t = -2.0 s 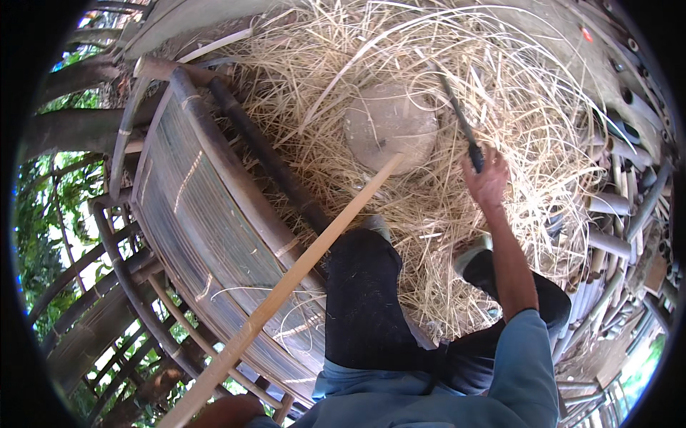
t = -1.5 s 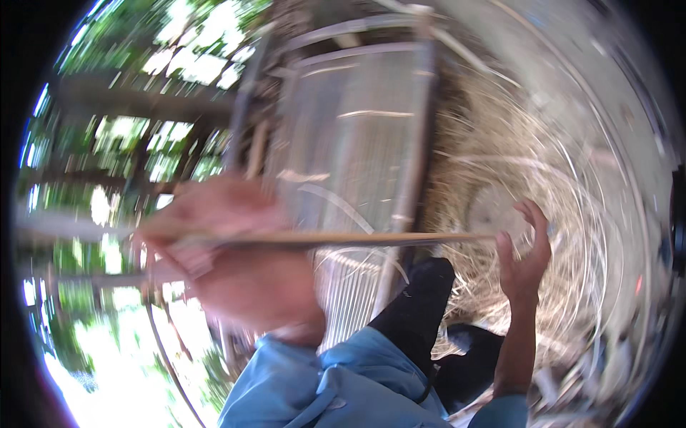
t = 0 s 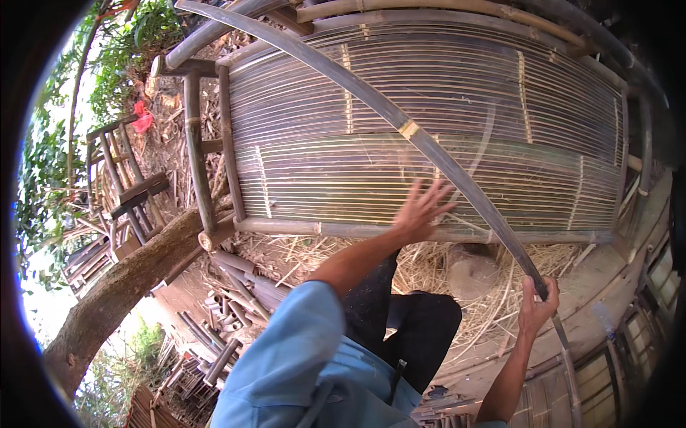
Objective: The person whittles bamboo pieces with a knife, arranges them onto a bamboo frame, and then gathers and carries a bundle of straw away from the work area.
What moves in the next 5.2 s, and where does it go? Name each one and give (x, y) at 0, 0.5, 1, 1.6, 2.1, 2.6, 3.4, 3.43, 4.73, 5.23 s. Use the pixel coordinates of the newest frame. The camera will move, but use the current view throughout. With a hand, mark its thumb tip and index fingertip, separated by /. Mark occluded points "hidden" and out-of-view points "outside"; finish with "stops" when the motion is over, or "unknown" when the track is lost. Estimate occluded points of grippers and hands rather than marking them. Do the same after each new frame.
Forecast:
long flat bamboo strip: (416, 135) (389, 165) (391, 177) (436, 191) (436, 191) (436, 191) (436, 191) (436, 191) (466, 231) (469, 234)
left hand: (438, 230)/(452, 201) (313, 314)/(309, 309) (453, 191)/(450, 179) (453, 137)/(431, 96) (450, 137)/(434, 95) (459, 134)/(438, 100) (452, 131)/(437, 104) (453, 132)/(439, 104) (457, 139)/(429, 122) (451, 143)/(428, 124)
right hand: (524, 278)/(532, 285) (528, 243)/(543, 247) (516, 226)/(532, 216) (524, 196)/(534, 191) (484, 100)/(498, 96) (481, 107)/(498, 99) (473, 130)/(489, 113) (473, 133)/(488, 115) (477, 240)/(487, 237) (537, 269)/(539, 272)

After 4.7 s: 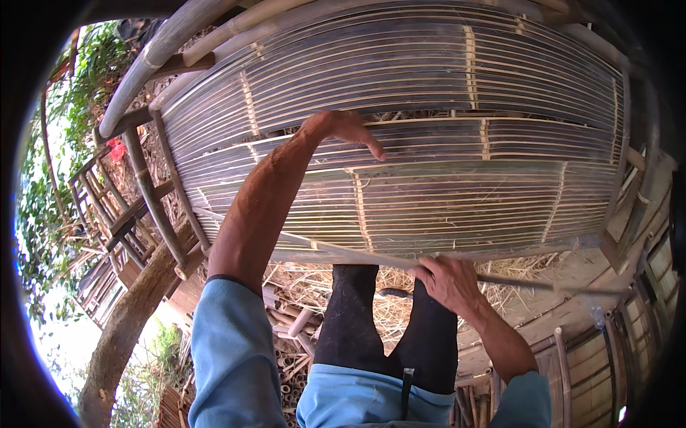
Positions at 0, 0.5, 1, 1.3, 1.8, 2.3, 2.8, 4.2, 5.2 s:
long flat bamboo strip: (402, 263) (421, 250) (379, 178) (291, 130) (289, 132) (298, 146) stops
left hand: (383, 162)/(360, 134) (377, 167)/(360, 137) (378, 166)/(358, 141) (376, 164)/(362, 139) (375, 163)/(362, 133) (372, 162)/(362, 131) (230, 227)/(226, 212) (339, 334)/(350, 324) (230, 302)/(235, 300)
right hand: (413, 274)/(428, 268) (507, 280)/(511, 282) (459, 225)/(477, 209) (506, 226)/(525, 203) (507, 199)/(512, 190) (509, 216)/(517, 204) (463, 253)/(468, 246) (349, 334)/(347, 328) (341, 350)/(340, 348)

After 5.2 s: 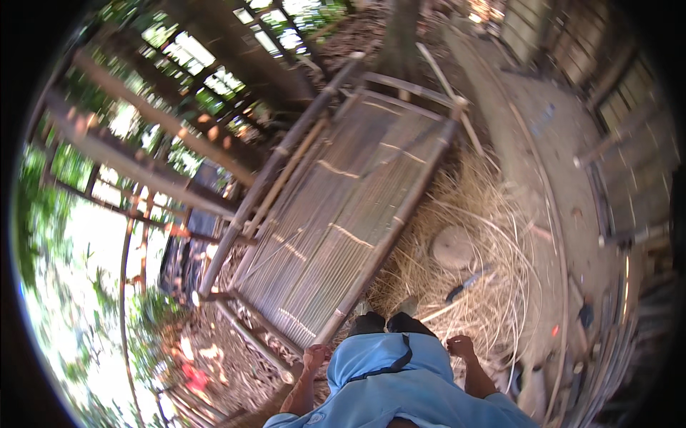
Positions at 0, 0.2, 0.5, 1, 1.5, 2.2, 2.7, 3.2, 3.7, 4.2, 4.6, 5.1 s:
slatted bamboo bench: (332, 214) (332, 214) (332, 214) (332, 214) (332, 214) (342, 237) (330, 247) (327, 242) (333, 244) (357, 220) (361, 230) (354, 254)
left hand: (328, 347)/(331, 346) (334, 346)/(336, 348) (329, 341)/(332, 343) (326, 351)/(330, 350) (352, 371)/(356, 369) (415, 361)/(418, 366) (440, 373)/(443, 375) (392, 366)/(393, 365) (334, 343)/(336, 342) (275, 279)/(280, 264) (294, 297)/(295, 292) (300, 308)/(308, 299)
right hand: (449, 341)/(449, 345) (465, 312)/(466, 314) (448, 290)/(448, 291) (402, 259)/(406, 258) (327, 203)/(325, 185) (290, 178)/(275, 167) (285, 172)/(270, 165) (290, 170)/(277, 167) (295, 187)/(282, 177) (326, 212)/(308, 191) (416, 134)/(412, 142) (396, 110)/(393, 112)

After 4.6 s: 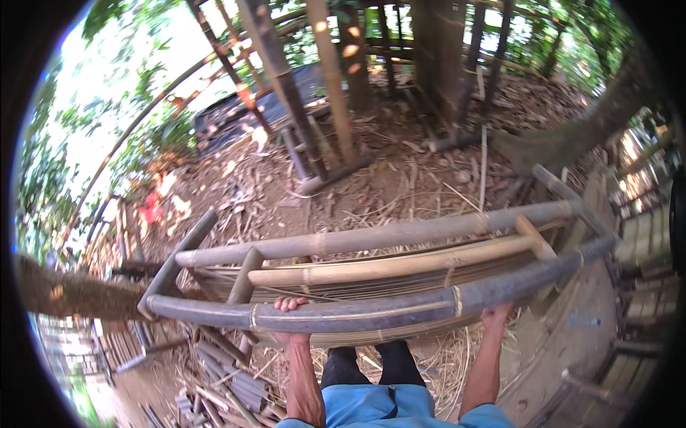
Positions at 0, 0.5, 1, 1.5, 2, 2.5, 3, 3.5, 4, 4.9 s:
slatted bamboo bench: (381, 280) (355, 296) (343, 302) (332, 262) (302, 232) (261, 194) (217, 160) (164, 91) (191, 87) (195, 128)
left hand: (268, 306)/(272, 306) (263, 323)/(276, 335) (259, 342)/(261, 346) (180, 334)/(187, 311) (164, 269)/(177, 246) (151, 222)/(160, 207) (119, 205)/(120, 204) (52, 188)/(39, 203) (54, 177)/(42, 193) (86, 181)/(79, 180)
right hand: (510, 284)/(499, 282) (524, 248)/(521, 247) (536, 261)/(533, 263) (556, 275)/(553, 279) (536, 328)/(534, 331) (138, 291)/(168, 286) (69, 150)/(71, 138) (76, 129)/(86, 117) (115, 295)/(115, 286) (227, 248)/(243, 188)

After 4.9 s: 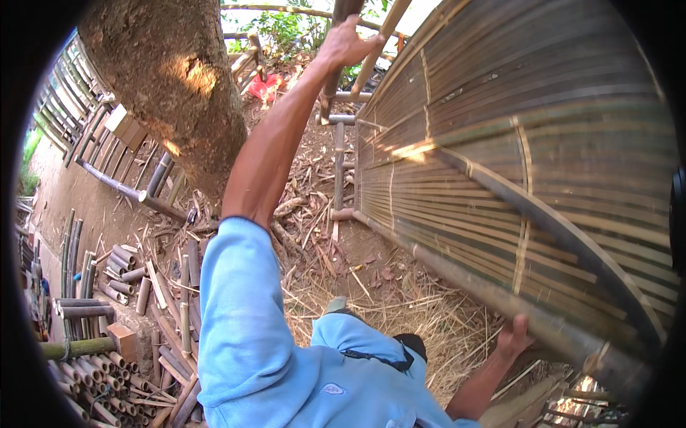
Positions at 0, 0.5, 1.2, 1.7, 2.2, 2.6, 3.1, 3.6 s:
slatted bamboo bench: (482, 160) (443, 135) (415, 101) (336, 82) (336, 82) (336, 82) (336, 82) hidden
left hand: (369, 38)/(349, 18) (315, 262)/(313, 256) (287, 297)/(286, 295) (342, 264)/(339, 262) (434, 297)/(431, 292) (425, 339)/(425, 336) (404, 351)/(404, 349) (416, 348)/(417, 346)
right hand: (511, 319)/(542, 303) (494, 112)/(507, 101) (446, 26)/(467, 31) (398, 361)/(397, 361) (349, 394)/(342, 394) (378, 377)/(372, 375) (399, 352)/(399, 351) (403, 348)/(406, 351)

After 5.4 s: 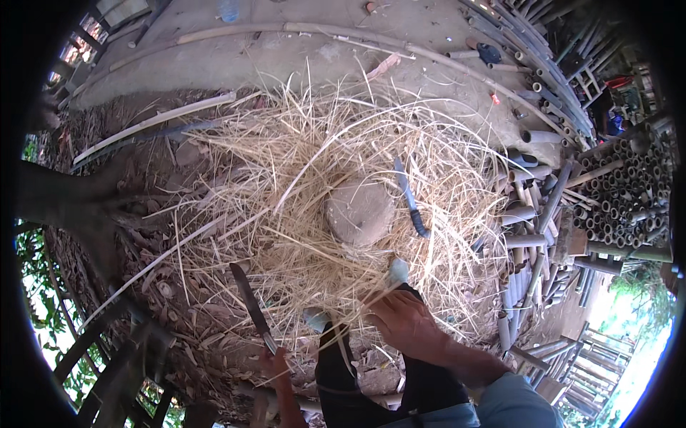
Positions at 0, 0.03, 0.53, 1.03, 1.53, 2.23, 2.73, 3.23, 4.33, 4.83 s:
long dark blade with shiny metal handle: (253, 308) (254, 305) (305, 279) (314, 303) (354, 195) (426, 72) (432, 85) (416, 65) stops
left hand: (277, 347)/(278, 349) (280, 345)/(280, 347) (325, 324)/(321, 326) (315, 320)/(322, 328) (393, 260)/(373, 253) (362, 230)/(340, 214) (364, 229)/(336, 206) (362, 238)/(330, 211) (367, 236)/(332, 215) (368, 235)/(333, 216)
right hand: (372, 323)/(367, 306) (369, 320)/(368, 301) (354, 316)/(341, 323) (418, 212)/(409, 231) (377, 245)/(369, 245) (443, 94)/(441, 83) (459, 115)/(457, 106) (446, 81)/(446, 75) (440, 88)/(445, 79) (417, 102)/(421, 95)

